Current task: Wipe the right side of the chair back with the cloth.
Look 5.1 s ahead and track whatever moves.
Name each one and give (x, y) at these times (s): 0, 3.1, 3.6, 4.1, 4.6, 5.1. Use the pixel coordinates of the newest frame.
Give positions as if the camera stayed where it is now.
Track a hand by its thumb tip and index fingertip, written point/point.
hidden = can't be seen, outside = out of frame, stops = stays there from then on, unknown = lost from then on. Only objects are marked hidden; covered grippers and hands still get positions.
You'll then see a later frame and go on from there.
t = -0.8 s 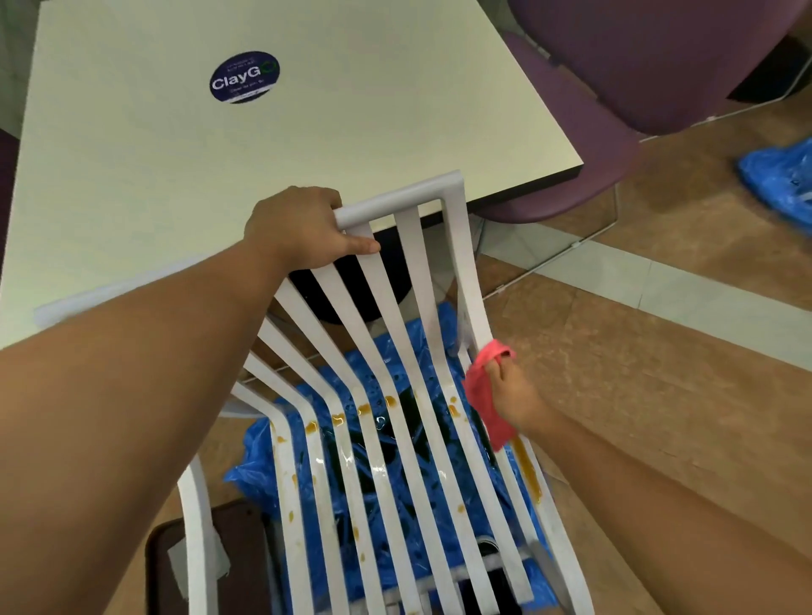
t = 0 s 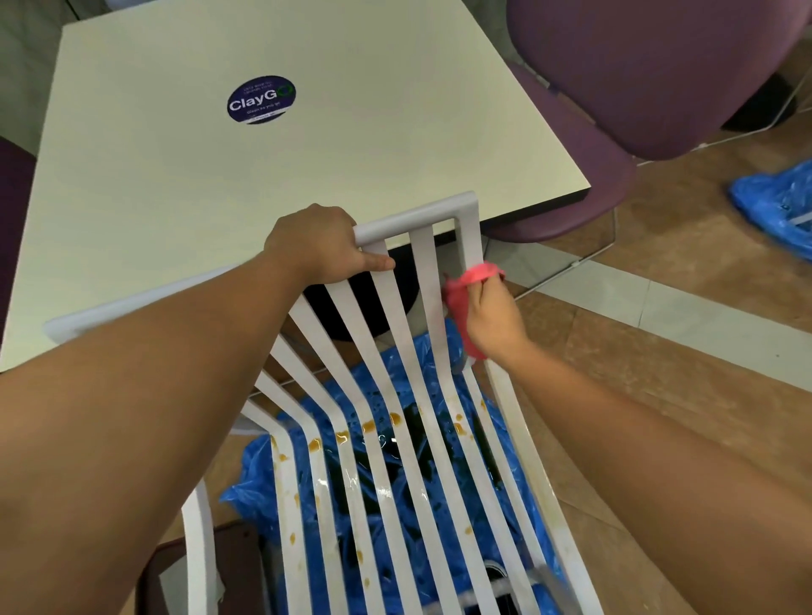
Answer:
pink cleaning cloth: (466, 302) (530, 471) (496, 384) (474, 335) (511, 456) (561, 571)
left hand: (394, 261)/(342, 253) (396, 262)/(341, 238) (394, 260)/(341, 237) (393, 262)/(341, 233) (395, 263)/(340, 237) (399, 269)/(343, 241)
right hand: (470, 276)/(463, 295) (527, 500)/(534, 483) (489, 397)/(493, 388) (467, 331)/(466, 331) (513, 441)/(523, 438) (567, 573)/(559, 569)

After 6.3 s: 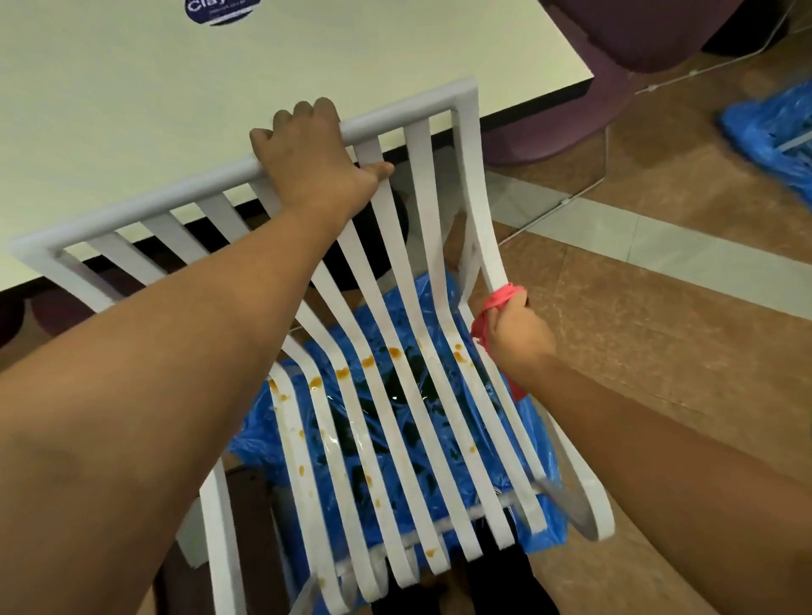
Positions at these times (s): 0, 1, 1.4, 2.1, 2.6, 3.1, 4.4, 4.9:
pink cleaning cloth: (496, 317) (474, 256) (487, 280) (561, 469) (511, 358) (482, 186) (385, 76) (382, 128)
left hand: (390, 161)/(330, 133) (391, 167)/(331, 134) (391, 167)/(333, 138) (391, 165)/(331, 138) (392, 163)/(334, 142) (372, 169)/(336, 138) (343, 170)/(272, 171) (333, 157)/(270, 169)
right hand: (496, 312)/(506, 313) (477, 246)/(492, 240) (485, 273)/(495, 277) (569, 470)/(570, 469) (517, 350)/(527, 353) (477, 198)/(469, 186) (341, 125)/(345, 58) (379, 170)/(342, 123)

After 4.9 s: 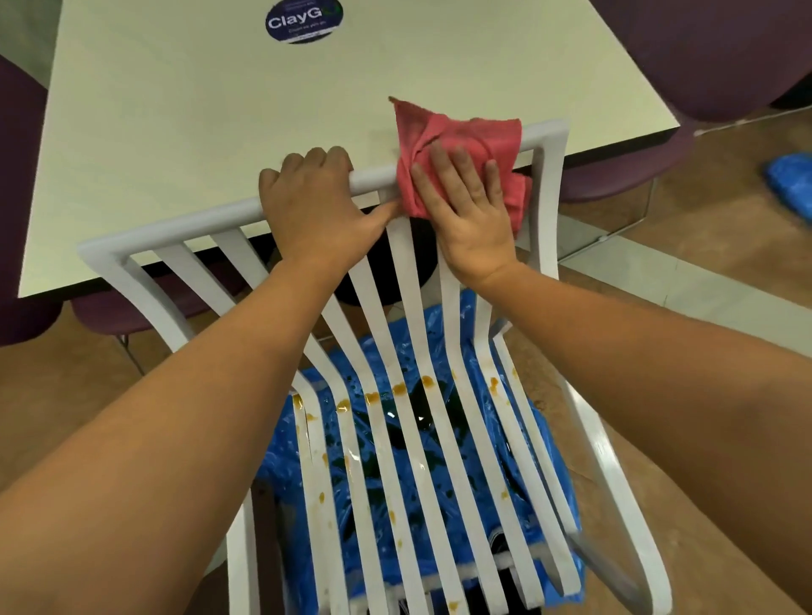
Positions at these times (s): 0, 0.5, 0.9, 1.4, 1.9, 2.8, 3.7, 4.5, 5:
pink cleaning cloth: (462, 160) (479, 204) (413, 168) (439, 245) (458, 168) (541, 255) (549, 374) (526, 253) (529, 276)
left hand: (412, 186)/(343, 192) (403, 186)/(342, 191) (353, 160)/(337, 190) (376, 151)/(340, 192) (379, 151)/(340, 192) (405, 167)/(345, 193) (411, 170)/(347, 200) (408, 170)/(357, 202) (411, 168)/(355, 204)
right hand: (448, 200)/(426, 153) (446, 236)/(442, 229) (381, 209)/(380, 210) (422, 274)/(434, 292) (441, 203)/(430, 182) (514, 268)/(537, 220) (548, 408)/(563, 372) (551, 213)/(535, 228) (547, 259)/(540, 271)

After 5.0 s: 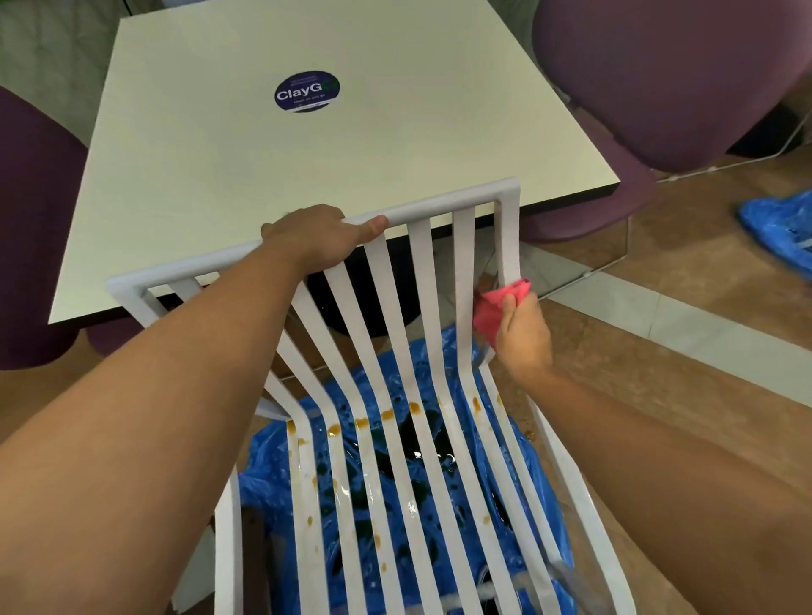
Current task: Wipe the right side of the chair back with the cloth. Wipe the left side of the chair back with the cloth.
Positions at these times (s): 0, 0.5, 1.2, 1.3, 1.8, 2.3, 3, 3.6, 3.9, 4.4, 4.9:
pink cleaning cloth: (497, 308) (554, 490) (544, 445) (533, 417) (514, 390) (553, 504) (365, 590) outside outside (370, 589) (377, 575)
left hand: (386, 217)/(342, 246) (380, 220)/(333, 237) (365, 342)/(364, 318) (375, 409)/(380, 404) (390, 543)/(395, 545) outside outside outside/(265, 604) (320, 614)/(304, 558) (361, 602)/(339, 535) (354, 570)/(338, 534)
right hand: (511, 293)/(507, 304) (563, 468)/(553, 472) (545, 431)/(548, 432) (539, 401)/(544, 403) (522, 366)/(529, 378) (579, 471)/(578, 482) (409, 562)/(434, 527) (374, 606)/(362, 610) (396, 572)/(392, 573) (393, 553)/(384, 556) (392, 539)/(386, 517)

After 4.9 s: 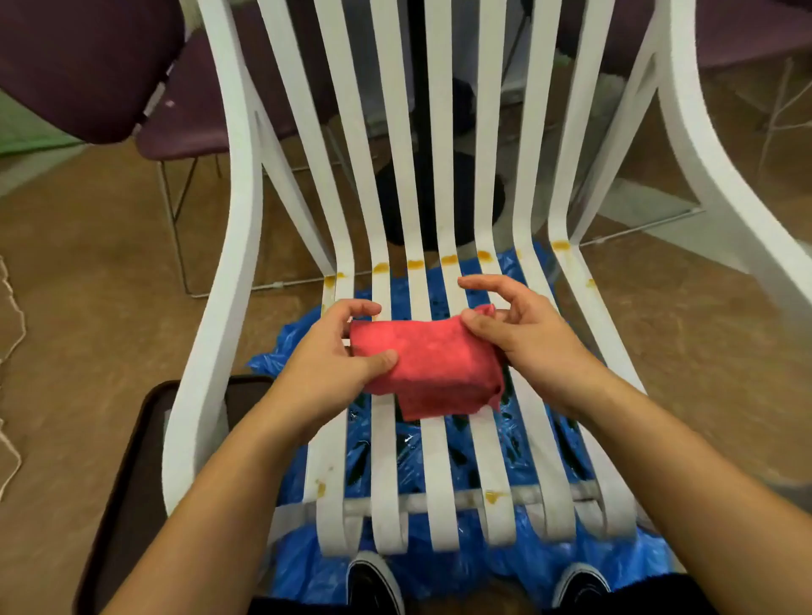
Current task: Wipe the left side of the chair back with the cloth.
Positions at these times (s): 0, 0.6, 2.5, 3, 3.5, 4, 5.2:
pink cleaning cloth: (431, 364) (428, 459) (408, 456) (271, 433) (130, 409) (317, 401) (330, 309)
left hand: (399, 352)/(384, 304) (377, 448)/(372, 393) (417, 444)/(409, 468) unknown
right hand: (461, 309)/(457, 280) (483, 386)/(479, 358) (422, 410)/(414, 386) (482, 341)/(465, 348) (441, 400)/(433, 388) (455, 372)/(448, 345) (452, 358)/(476, 320)

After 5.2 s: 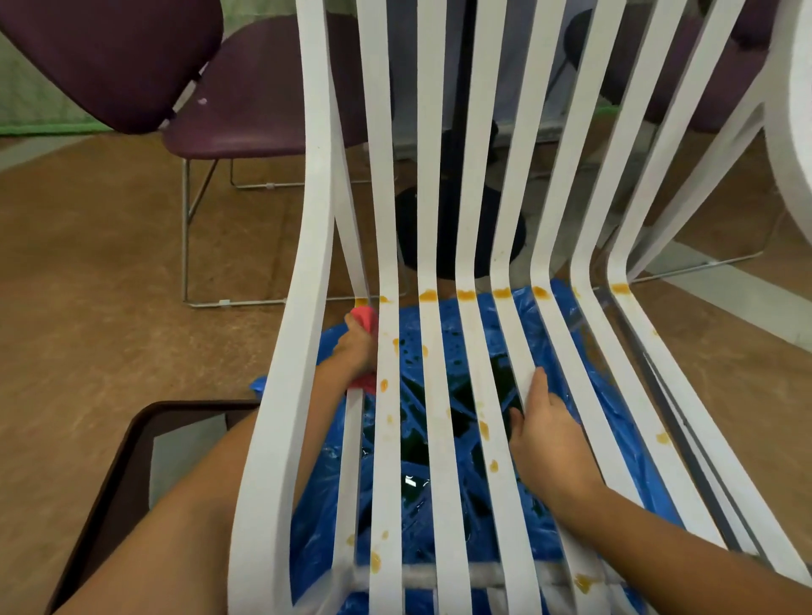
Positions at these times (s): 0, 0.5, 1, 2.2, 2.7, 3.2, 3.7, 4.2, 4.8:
pink cleaning cloth: (365, 336) (366, 327) (365, 327) (349, 510) (355, 451) (356, 416) (361, 366) (368, 336) (364, 327)
left hand: (367, 315)/(363, 327) (366, 314)/(360, 321) (369, 300)/(352, 313) (380, 515)/(356, 470) (372, 426)/(341, 424) (372, 414)/(341, 407) (368, 377)/(347, 364) (370, 341)/(362, 329) (374, 329)/(367, 342)
right hand: (515, 404)/(541, 364) (520, 404)/(544, 363) (520, 408)/(542, 362) (523, 413)/(545, 364) (523, 419)/(543, 364) (523, 418)/(544, 365) (522, 419)/(545, 361) (526, 417)/(544, 359) (529, 415)/(545, 355)

